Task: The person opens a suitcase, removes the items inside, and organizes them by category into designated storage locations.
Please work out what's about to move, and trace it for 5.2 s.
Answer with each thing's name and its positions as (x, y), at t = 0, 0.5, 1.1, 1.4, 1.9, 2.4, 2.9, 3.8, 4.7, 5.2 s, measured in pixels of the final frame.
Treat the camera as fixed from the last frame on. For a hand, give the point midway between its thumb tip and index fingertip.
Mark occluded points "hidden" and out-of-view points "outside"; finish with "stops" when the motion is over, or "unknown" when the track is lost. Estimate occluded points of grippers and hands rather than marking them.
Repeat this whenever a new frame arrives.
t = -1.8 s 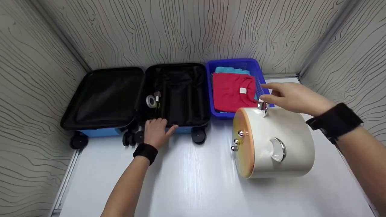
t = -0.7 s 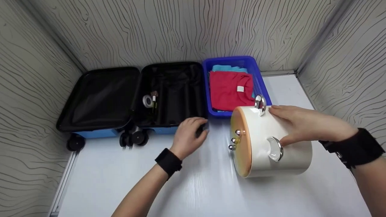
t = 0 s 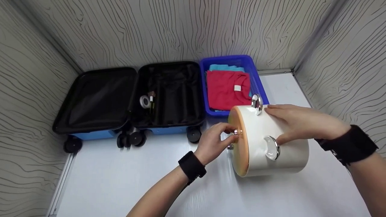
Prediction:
orange drawer: (240, 136) (235, 136) (225, 137) (224, 137) (229, 140) stops
round silver cosmetic jar: (145, 101) (145, 101) (145, 101) (145, 101) (145, 101) (145, 101) hidden hidden (207, 97) (228, 129)
left hand: (242, 138) (232, 138) (211, 139) (210, 140) (198, 133) (163, 109) (153, 105) (150, 111) (209, 104) (230, 135)

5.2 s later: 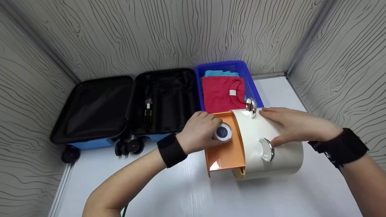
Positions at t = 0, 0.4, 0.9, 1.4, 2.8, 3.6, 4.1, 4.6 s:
orange drawer: (223, 148) (223, 148) (223, 148) (223, 148) (228, 141) (236, 141) stops
round silver cosmetic jar: (223, 133) (227, 140) (227, 141) (231, 140) (231, 140) hidden hidden hidden
left hand: (226, 139) (229, 145) (230, 146) (210, 124) (220, 144) (236, 142) (238, 142) (235, 149)

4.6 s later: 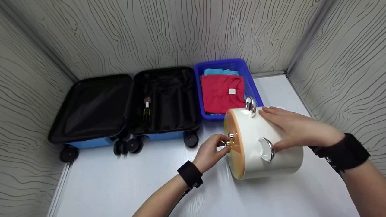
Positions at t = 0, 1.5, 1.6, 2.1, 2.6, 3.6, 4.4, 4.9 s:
yellow drawer: (232, 148) (220, 147) stops
black and gold lipstick: (147, 114) (147, 114) (147, 114) (147, 114) hidden hidden (161, 101) (206, 108)
left hand: (234, 148) (207, 151) (205, 150) (173, 125) (156, 120) (157, 126) (164, 111) (207, 115)

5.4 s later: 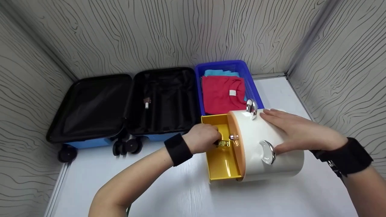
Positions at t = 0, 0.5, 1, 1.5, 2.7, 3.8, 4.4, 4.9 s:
yellow drawer: (221, 149) (221, 149) (221, 149) (221, 149) (224, 148) (234, 150) stops
left hand: (220, 148) (223, 152) (224, 153) (220, 142) (217, 154) (230, 156) (232, 156) (227, 157)

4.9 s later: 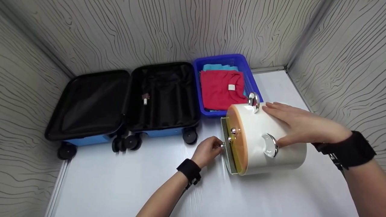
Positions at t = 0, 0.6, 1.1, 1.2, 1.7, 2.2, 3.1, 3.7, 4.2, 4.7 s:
pale green drawer: (227, 148) (217, 149) stops
left hand: (227, 151) (206, 154) (194, 143) (188, 135) (163, 109) (157, 110) (157, 113) (157, 117) (156, 111) (158, 112)

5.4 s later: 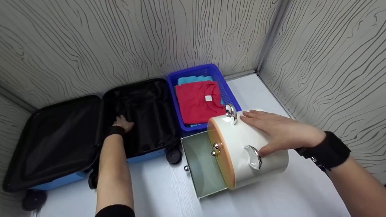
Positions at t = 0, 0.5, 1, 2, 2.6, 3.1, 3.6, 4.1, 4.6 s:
small pink bottle with white cap: hidden hidden (122, 141) hidden hidden hidden hidden hidden (202, 168)
left hand: (131, 125) (131, 128) (131, 140) unknown

